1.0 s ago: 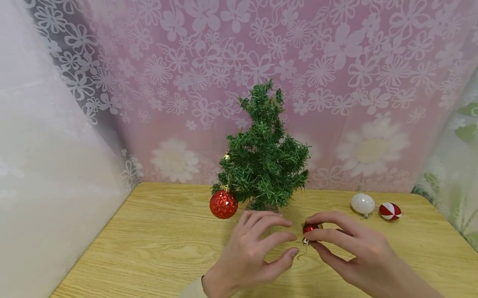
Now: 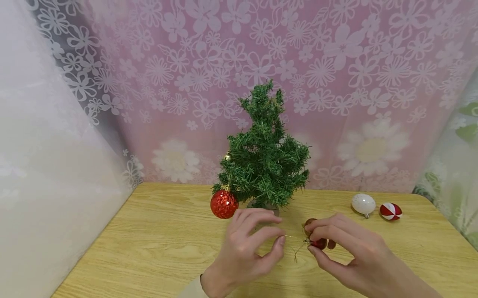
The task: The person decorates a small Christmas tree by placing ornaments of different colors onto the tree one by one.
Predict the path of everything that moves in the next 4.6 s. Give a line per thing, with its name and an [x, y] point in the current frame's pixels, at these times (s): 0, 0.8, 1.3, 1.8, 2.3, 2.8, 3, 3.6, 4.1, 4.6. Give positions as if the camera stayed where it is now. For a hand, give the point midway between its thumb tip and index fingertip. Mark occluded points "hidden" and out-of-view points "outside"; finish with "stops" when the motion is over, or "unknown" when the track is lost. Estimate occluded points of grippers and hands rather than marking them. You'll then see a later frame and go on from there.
small shiny red ball ornament: [318, 242] [317, 248] [287, 245] [276, 228] [271, 221] [266, 211] [264, 208] [265, 214] [237, 211] [237, 211]
left hand: [287, 234] [284, 236] [278, 231] [268, 219] [258, 203] [257, 192] [257, 193] [262, 193] [270, 191] [267, 193]
right hand: [315, 249] [307, 254] [304, 244] [299, 225] [289, 207] [282, 193] [281, 196] [283, 205] [314, 209] [316, 224]

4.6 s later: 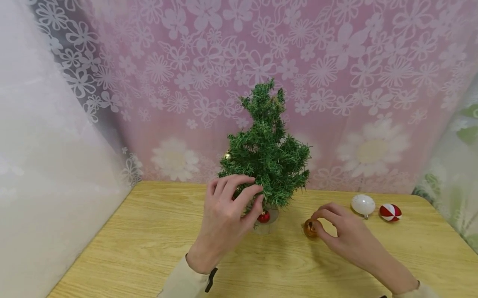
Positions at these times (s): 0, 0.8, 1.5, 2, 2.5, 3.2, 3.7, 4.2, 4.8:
shiny gold ball ornament: [311, 228] [315, 230] [322, 234] [326, 235] [327, 236] [325, 232] [326, 231] stops
left hand: [267, 193] [255, 193] [241, 188] [237, 187] [234, 185] [238, 184] stops
right hand: [316, 224] [316, 233] [321, 234] [324, 238] [325, 238] [327, 235] [330, 233] stops

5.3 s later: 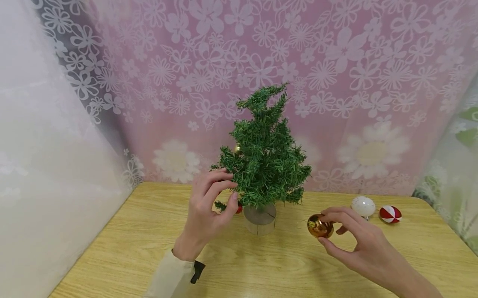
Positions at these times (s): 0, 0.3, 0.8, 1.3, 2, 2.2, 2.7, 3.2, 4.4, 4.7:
shiny gold ball ornament: [320, 226] [318, 227] [316, 227] [309, 231] [304, 236] [305, 236] [306, 237] [307, 246] [317, 259] [319, 259]
left hand: [241, 189] [248, 199] [270, 223] [282, 233] [285, 236] [284, 236] [279, 232] [279, 234] [284, 237] [283, 238]
right hand: [326, 232] [320, 232] [318, 233] [315, 236] [309, 242] [310, 242] [305, 241] [301, 249] stops

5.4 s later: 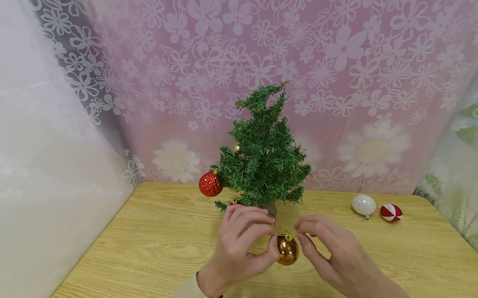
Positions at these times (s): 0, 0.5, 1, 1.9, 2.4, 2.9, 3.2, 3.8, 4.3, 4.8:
shiny gold ball ornament: [286, 250] [275, 227] [278, 191] [270, 169] [266, 177] [239, 174] stops
left hand: [278, 232] [275, 210] [272, 175] [254, 154] [260, 163] [257, 169] [255, 170] [247, 169] [239, 166] [235, 163]
right hand: [302, 237] [302, 213] [299, 174] [266, 146] [271, 157] [319, 164] [356, 177] [372, 195] [365, 198] [363, 206]

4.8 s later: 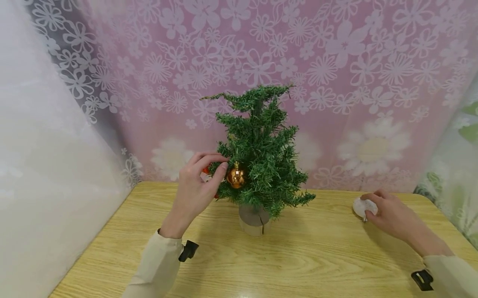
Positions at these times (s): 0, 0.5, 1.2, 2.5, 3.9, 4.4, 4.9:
white speckled ball ornament: [364, 208] [366, 214] [365, 212] [334, 220] [312, 236] [310, 240] [311, 240]
left hand: [233, 163] [229, 161] [222, 169] [267, 227] [289, 247] [291, 250] [285, 247]
right hand: [364, 206] [365, 216] [362, 212] [347, 222] [325, 234] [323, 238] [323, 239]

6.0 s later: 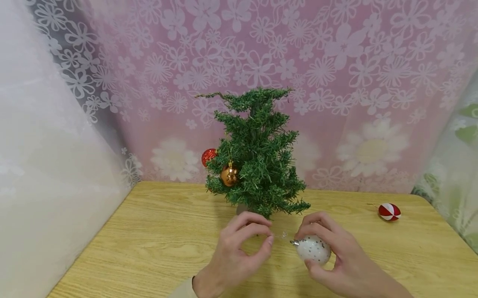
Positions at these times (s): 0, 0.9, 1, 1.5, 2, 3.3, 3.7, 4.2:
white speckled ball ornament: [314, 250] [306, 250] [293, 256] [286, 249] [283, 236] [278, 230] stops
left hand: [279, 238] [280, 241] [279, 242] [278, 232] [275, 209] [275, 206] [275, 197] [284, 202]
right hand: [304, 248] [293, 243] [294, 241] [294, 229] [291, 206] [288, 206] [302, 209] [330, 204]

